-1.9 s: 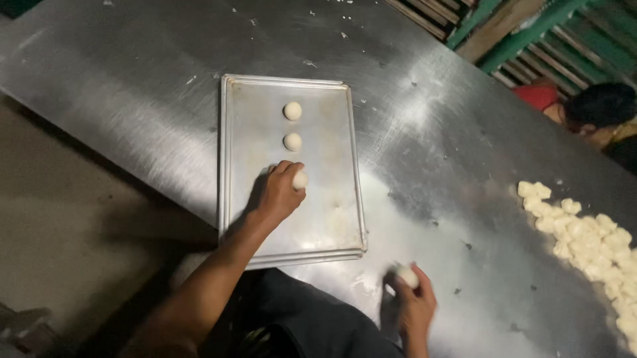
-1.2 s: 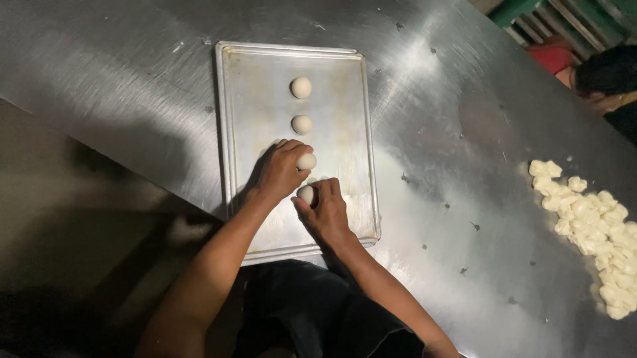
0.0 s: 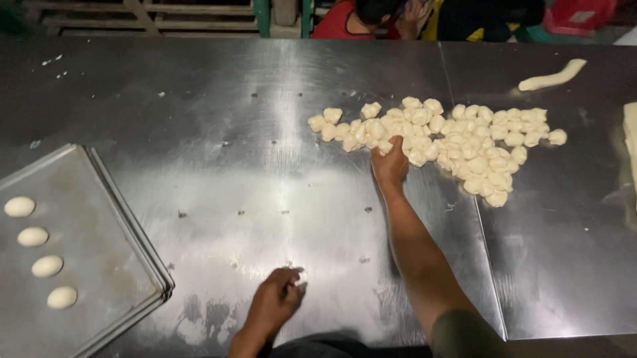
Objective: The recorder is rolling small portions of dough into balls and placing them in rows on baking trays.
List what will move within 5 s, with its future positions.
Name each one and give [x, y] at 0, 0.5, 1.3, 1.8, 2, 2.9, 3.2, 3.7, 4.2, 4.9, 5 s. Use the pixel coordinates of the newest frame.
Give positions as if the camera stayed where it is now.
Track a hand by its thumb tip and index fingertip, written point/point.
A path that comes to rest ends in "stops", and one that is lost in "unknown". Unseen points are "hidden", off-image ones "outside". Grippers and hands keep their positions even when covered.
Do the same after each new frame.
small dough ball: [385, 147] [381, 273] hidden hidden hidden hidden hidden hidden hidden [389, 247] [408, 253]
left hand: [301, 285]/[303, 270] [278, 290]/[275, 284] [250, 336]/[245, 327] [284, 263]/[278, 256] [267, 311]/[270, 299] [251, 308]/[248, 297] [273, 248]/[269, 243] [252, 281]/[251, 274] [274, 283]/[272, 271] [271, 283]/[280, 266] [246, 300]/[255, 283]
right hand: [372, 147]/[390, 136] [372, 307]/[379, 304] [368, 314]/[367, 302] [357, 240]/[363, 234] [351, 303]/[351, 291] [391, 307]/[391, 296] [390, 243]/[396, 236] [397, 294]/[395, 284] [357, 281]/[358, 270] [370, 259]/[370, 243] [382, 260]/[391, 251]

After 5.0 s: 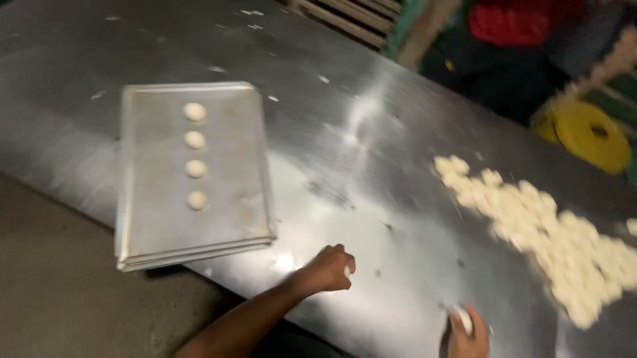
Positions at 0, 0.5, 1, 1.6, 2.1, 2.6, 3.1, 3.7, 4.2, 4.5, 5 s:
metal baking tray: [194, 174] [194, 174] [194, 174] [210, 187] [199, 159] [248, 195] [265, 210] [291, 224] stops
small dough ball: [347, 271] [176, 136] [187, 132] [164, 150] stops
small dough ball: [464, 320] [281, 182] [241, 126] [231, 140] stops
small dough ball: hidden hidden hidden hidden hidden hidden hidden hidden hidden [601, 339] [469, 344]
small dough ball: hidden hidden hidden hidden hidden hidden hidden hidden [591, 311] [616, 348] outside
left hand: [341, 284]/[350, 273] [159, 132]/[154, 109] [166, 122]/[162, 104] [113, 169]/[99, 169] unknown
right hand: [454, 313]/[463, 310] [258, 176]/[264, 160] [213, 116]/[218, 102] [282, 180]/[286, 186] [276, 193]/[287, 215] [309, 254]/[323, 258] [348, 290]/[352, 278] outside/[425, 337] [586, 310]/[602, 304] [615, 343]/[619, 344] outside/[505, 356]

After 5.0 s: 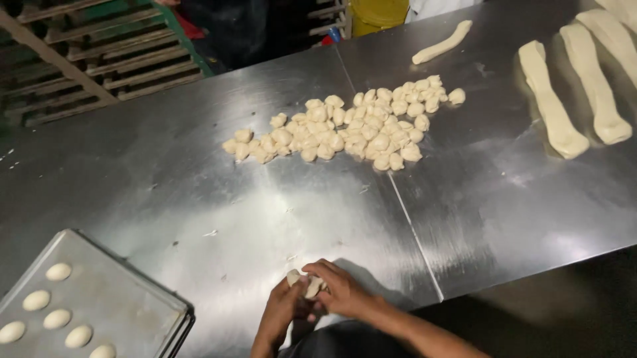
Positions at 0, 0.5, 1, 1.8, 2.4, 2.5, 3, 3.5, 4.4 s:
small dough ball: [295, 278] [242, 314] hidden hidden hidden hidden hidden hidden hidden
small dough ball: [315, 287] [341, 291] hidden hidden hidden hidden [304, 233] [313, 230] [330, 226]
left hand: [302, 279]/[312, 279] [245, 323]/[233, 299] [258, 330]/[251, 324] [271, 334]/[267, 325] [285, 299]/[280, 293] [268, 327]/[265, 320] [267, 254]/[261, 252] [244, 298]/[242, 291] [259, 266]/[254, 262]
right hand: [319, 293]/[304, 271] [346, 290]/[346, 269] [336, 302]/[335, 284] [324, 301]/[321, 286] [296, 267]/[292, 257] [312, 299]/[306, 289] [313, 234]/[315, 227] [342, 266]/[339, 255] [342, 225]/[344, 218]

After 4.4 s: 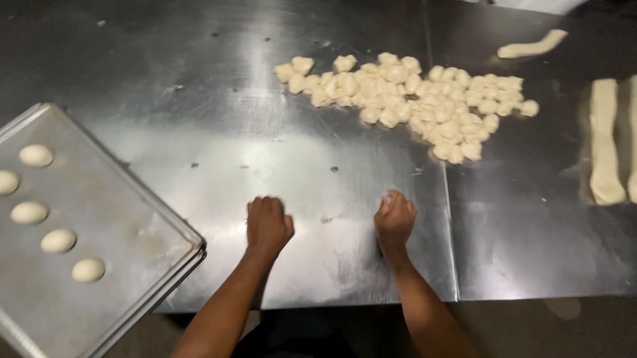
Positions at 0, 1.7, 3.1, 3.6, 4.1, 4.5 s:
small dough ball: [386, 200] [86, 183] hidden [67, 188] stops
small dough ball: hidden hidden [467, 156] [413, 179] hidden hidden
left hand: [284, 216]/[280, 210] outside [249, 244]/[243, 228] [334, 228]/[318, 212] [283, 256]/[277, 242] [309, 264]/[304, 257]
right hand: [383, 200]/[388, 194] [45, 200]/[35, 181] [455, 166]/[470, 147] [419, 197]/[417, 189] [383, 269]/[384, 255] [342, 253]/[340, 240]

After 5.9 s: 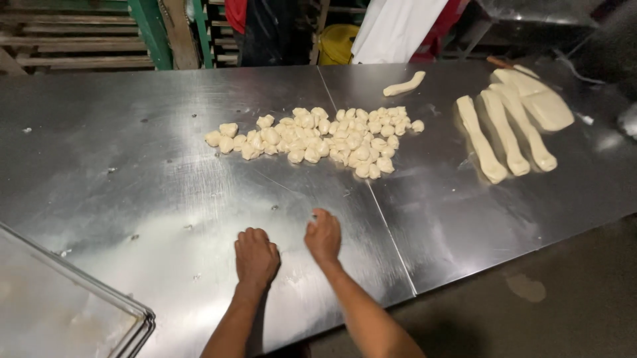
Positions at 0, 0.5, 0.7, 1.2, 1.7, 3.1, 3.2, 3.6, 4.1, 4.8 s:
small dough ball: hidden [346, 240] [332, 220] [354, 257] hidden [149, 307] [83, 315] [20, 311] [25, 320] [25, 320]
left hand: [270, 246]/[266, 243] [250, 279]/[248, 272] [269, 255]/[265, 251] [255, 303]/[253, 294] [277, 307]/[273, 299] outside outside outside outside [267, 309]/[255, 294]
right hand: [312, 225]/[315, 214] [347, 244]/[346, 234] [330, 225]/[334, 218] [351, 265]/[351, 256] [322, 278]/[321, 270] [138, 322]/[133, 301] [70, 330]/[62, 309] outside [79, 295]/[84, 280] [309, 166]/[316, 150]

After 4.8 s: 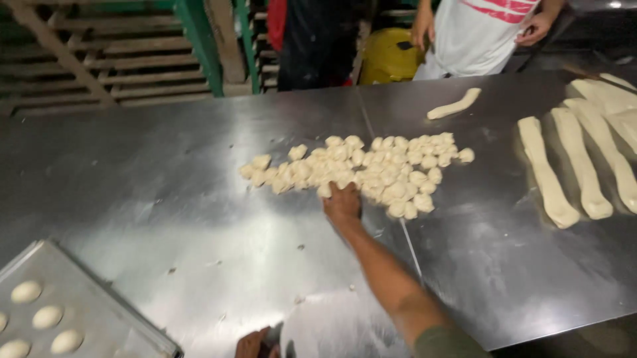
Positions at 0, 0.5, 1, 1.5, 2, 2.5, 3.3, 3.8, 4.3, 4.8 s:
small dough piece: [325, 190] [297, 322] hidden hidden hidden hidden hidden hidden hidden hidden
small dough piece: [342, 183] [320, 322] hidden hidden hidden hidden hidden hidden [324, 298] [354, 297]
left hand: [273, 342]/[264, 325] [285, 308]/[290, 303] unknown
right hand: [323, 201]/[332, 185] [316, 341]/[319, 322] [331, 291]/[337, 278] [338, 337]/[337, 324] [305, 296]/[306, 285] [344, 269]/[348, 260] [345, 275]/[348, 266] [350, 347]/[347, 335] [320, 304]/[325, 294] [352, 297]/[355, 291]

